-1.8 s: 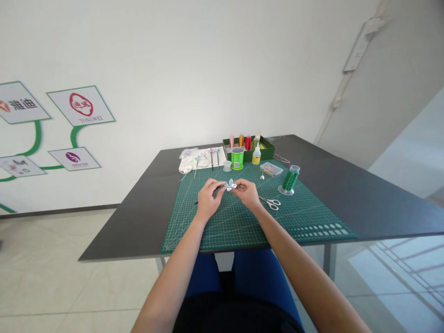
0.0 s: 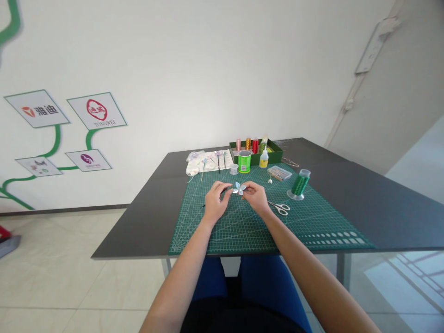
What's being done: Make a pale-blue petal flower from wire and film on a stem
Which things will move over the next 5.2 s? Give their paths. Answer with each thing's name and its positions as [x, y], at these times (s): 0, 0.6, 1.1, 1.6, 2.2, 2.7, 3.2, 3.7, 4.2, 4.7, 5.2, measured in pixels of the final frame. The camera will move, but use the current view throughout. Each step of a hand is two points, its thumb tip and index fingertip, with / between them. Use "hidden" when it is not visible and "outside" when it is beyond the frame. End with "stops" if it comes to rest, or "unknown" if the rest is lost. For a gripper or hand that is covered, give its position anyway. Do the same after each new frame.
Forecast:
pale-blue petal flower on wire: [239, 189] [223, 184] [225, 182] [223, 185] [219, 191] [220, 191] [221, 187] [221, 187] [224, 189] stops
thin black rod: [219, 197] [199, 191] [200, 195] [202, 196] [201, 195] [202, 195] [200, 193] [201, 193] [208, 194] stops
left hand: [232, 189]/[233, 186] [211, 186]/[216, 181] [213, 189]/[216, 185] [215, 190]/[218, 188] [215, 187]/[214, 191] [216, 188]/[215, 192] [213, 185]/[215, 187] [212, 185]/[215, 186] [218, 189]/[221, 189] stops
right hand: [235, 192]/[241, 191] [219, 189]/[226, 188] [220, 187]/[226, 187] [219, 189]/[225, 190] [217, 194]/[222, 194] [217, 194]/[222, 194] [217, 192]/[223, 191] stops

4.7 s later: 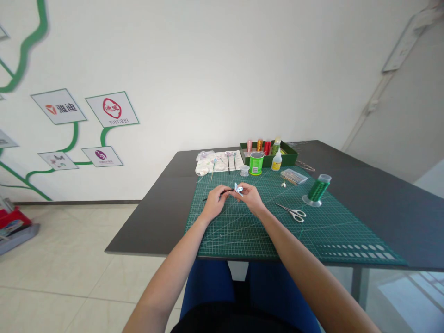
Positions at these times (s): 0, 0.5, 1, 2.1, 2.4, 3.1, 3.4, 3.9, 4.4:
pale-blue petal flower on wire: [238, 189] [238, 188] [238, 188] [238, 189] [238, 189] [239, 189] [235, 186] [238, 182] [242, 180]
thin black rod: [219, 194] [219, 195] [220, 195] [220, 194] [220, 195] [218, 196] [216, 196] [213, 198] [214, 203]
left hand: [231, 191]/[233, 192] [231, 191]/[234, 193] [231, 191]/[234, 193] [230, 192]/[232, 197] [231, 192]/[233, 197] [231, 191]/[233, 198] [227, 190]/[229, 196] [226, 191]/[228, 196] [222, 193]/[228, 192]
right hand: [229, 195]/[237, 193] [230, 195]/[238, 193] [230, 194]/[238, 193] [229, 194]/[234, 191] [229, 195]/[232, 191] [229, 195]/[233, 191] [232, 192]/[233, 178] [239, 184]/[239, 183] [244, 182]/[243, 182]

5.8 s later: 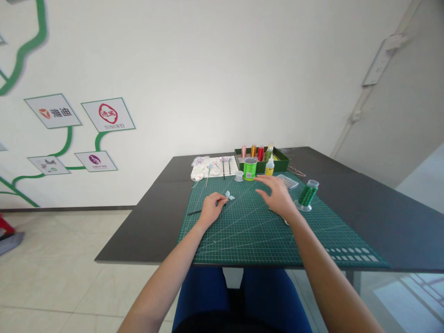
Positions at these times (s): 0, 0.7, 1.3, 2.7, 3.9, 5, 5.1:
pale-blue petal flower on wire: [230, 196] [232, 200] [232, 200] [236, 211] stops
dark green thread spool with clear base: [308, 195] [308, 196] [307, 197] [294, 161] [286, 168] [275, 172] [272, 173]
left hand: [227, 199]/[228, 202] [229, 202]/[229, 205] [230, 202]/[230, 206] [234, 211]/[231, 214] [232, 212]/[230, 214] [236, 202]/[237, 193] [243, 200]/[243, 189]
right hand: [259, 188]/[253, 180] [302, 181]/[310, 183] [303, 186]/[308, 194] [303, 150]/[304, 159] [292, 158]/[294, 168] [286, 163]/[285, 170] [284, 164]/[282, 169]

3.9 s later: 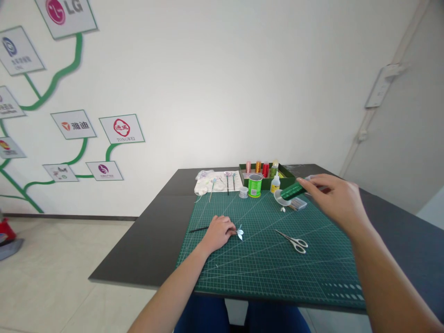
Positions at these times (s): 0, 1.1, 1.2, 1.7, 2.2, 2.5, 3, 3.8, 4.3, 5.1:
dark green thread spool with clear base: [293, 191] [282, 194] [280, 194] [286, 203] [300, 221] [293, 217] [322, 247] [347, 242] [324, 232] [348, 222]
left hand: [237, 232]/[235, 234] [241, 222]/[242, 212] [248, 221]/[249, 208] [254, 214]/[257, 221] [248, 221]/[248, 231] [246, 248]/[247, 259] [215, 216]/[221, 206] [197, 216]/[200, 206] [188, 213]/[189, 203] [178, 208]/[180, 206]
right hand: [299, 180]/[302, 189] [293, 184]/[293, 191] [292, 185]/[290, 190] [295, 193]/[293, 198] [321, 206]/[305, 210] [314, 213]/[305, 219] [345, 227]/[322, 228] [374, 230]/[351, 232] [340, 229]/[338, 230] [368, 223]/[364, 227]

